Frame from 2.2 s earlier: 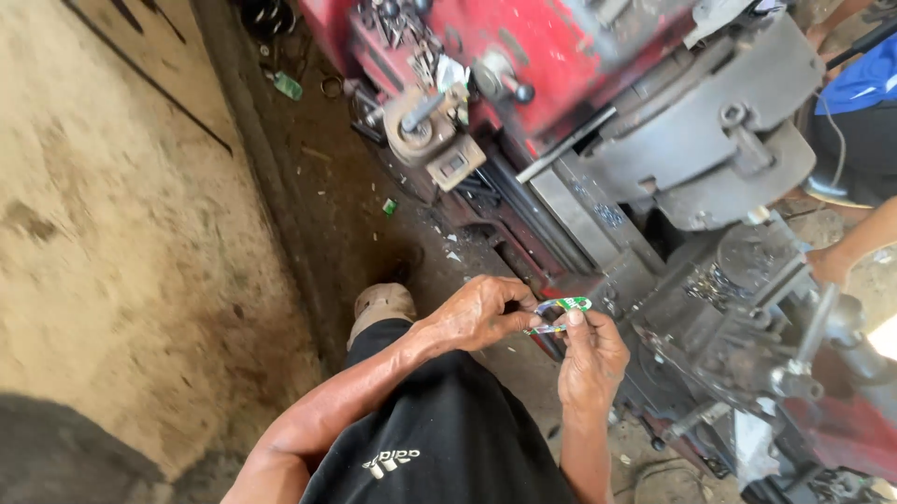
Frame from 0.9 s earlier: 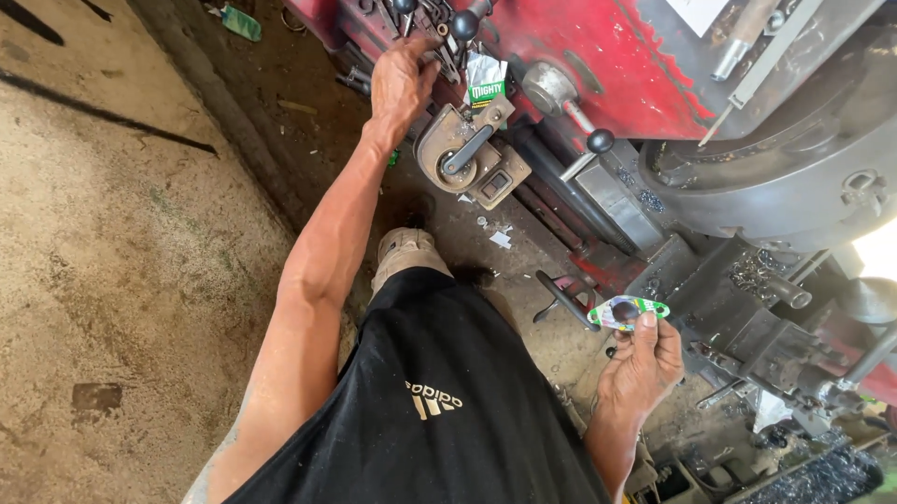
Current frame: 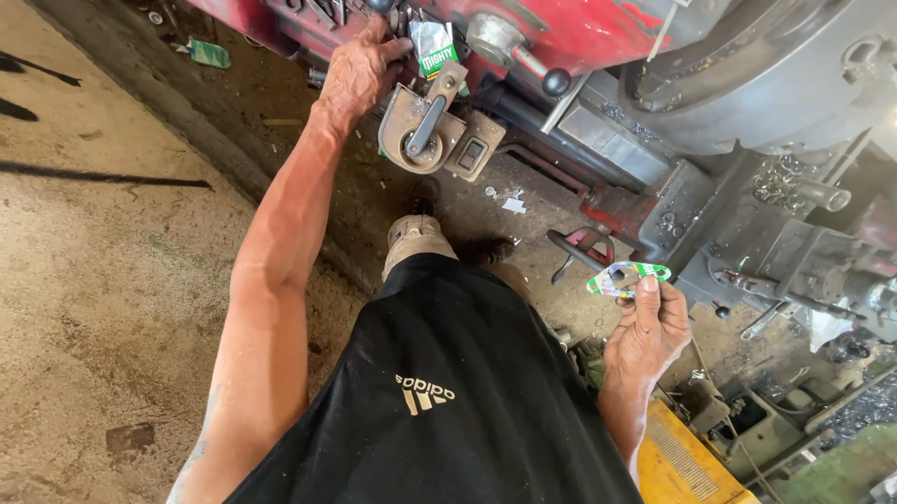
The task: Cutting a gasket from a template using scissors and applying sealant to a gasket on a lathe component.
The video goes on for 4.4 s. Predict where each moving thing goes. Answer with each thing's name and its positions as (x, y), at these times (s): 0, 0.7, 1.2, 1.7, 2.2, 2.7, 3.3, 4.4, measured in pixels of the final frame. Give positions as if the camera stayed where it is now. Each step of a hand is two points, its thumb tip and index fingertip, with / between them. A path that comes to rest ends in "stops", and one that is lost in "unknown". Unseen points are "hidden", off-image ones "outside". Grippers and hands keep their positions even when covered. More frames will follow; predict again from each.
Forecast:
green and white paper gasket template: (628, 279) (632, 298) (632, 301) (660, 334) (782, 431) (876, 415) (877, 343) (871, 321)
thin metal scriber: hidden (360, 61) (400, 101) hidden hidden hidden hidden (832, 332)
left hand: (399, 58)/(406, 44) (330, 22)/(334, 28) (395, 91)/(396, 59) (578, 220)/(596, 215) (722, 388)/(722, 385) (813, 399)/(811, 389) (870, 370)/(848, 358) (857, 331)/(840, 332)
right hand: (649, 283)/(651, 280) (654, 304)/(656, 302) (655, 307)/(654, 305) (681, 340)/(681, 339) (802, 439)/(789, 431) (893, 422)/(887, 412) outside/(895, 338) (889, 315)/(889, 312)

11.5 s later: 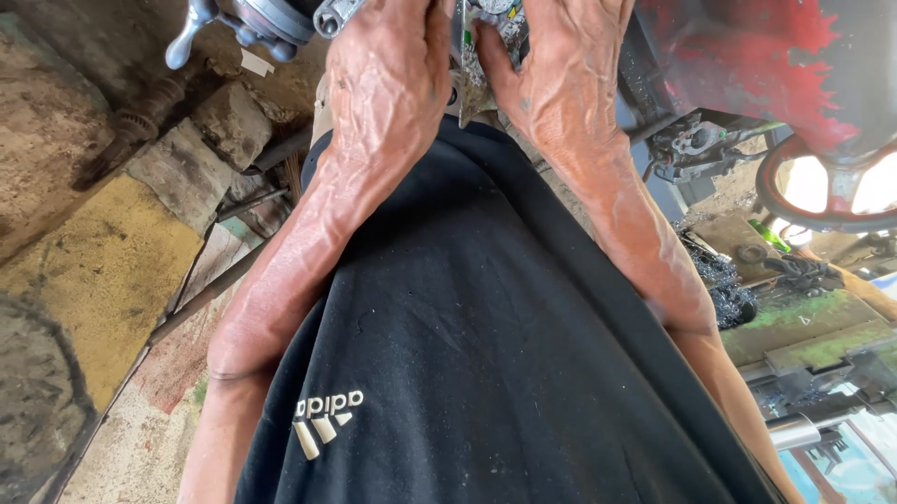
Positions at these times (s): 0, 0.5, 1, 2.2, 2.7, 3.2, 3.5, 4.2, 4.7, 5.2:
left hand: (434, 1)/(442, 2) (460, 6)/outside outside outside outside outside outside outside outside (440, 10)/outside

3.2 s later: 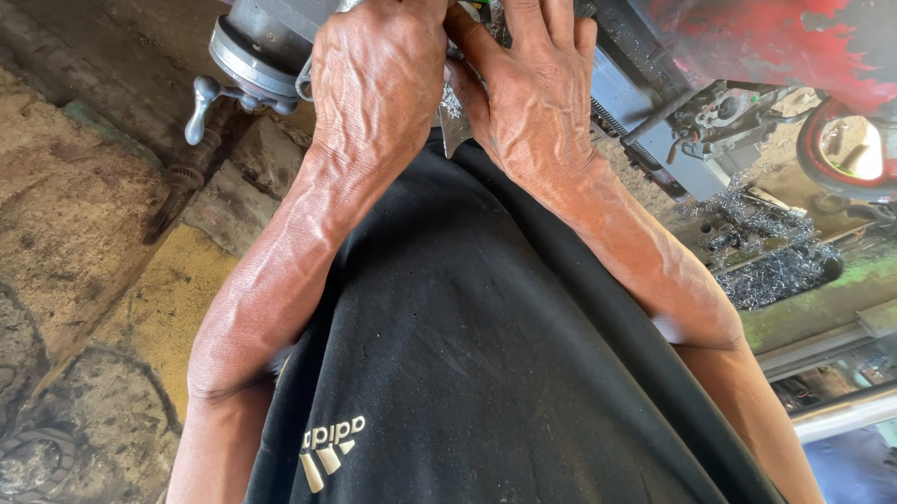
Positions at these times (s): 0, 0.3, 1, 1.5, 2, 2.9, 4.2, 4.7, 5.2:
green and white paper gasket template: (475, 11) (473, 13) (453, 32) (447, 34) (445, 36) (447, 45) (454, 39) (451, 54) (448, 73)
left hand: (415, 43)/(424, 32) (411, 37)/(420, 25) (405, 38)/(417, 23) (399, 46)/(411, 29) (407, 60)/(412, 18) (382, 106)/(382, 109) (415, 37)/(415, 40) (377, 72)/(393, 34) (388, 138)/(388, 136)
right hand: (451, 47)/(456, 25) (451, 49)/(452, 20) (455, 46)/(443, 13) (457, 49)/(448, 24) (454, 55)/(450, 32) (433, 61)/(435, 23) (459, 63)/(455, 37) unknown

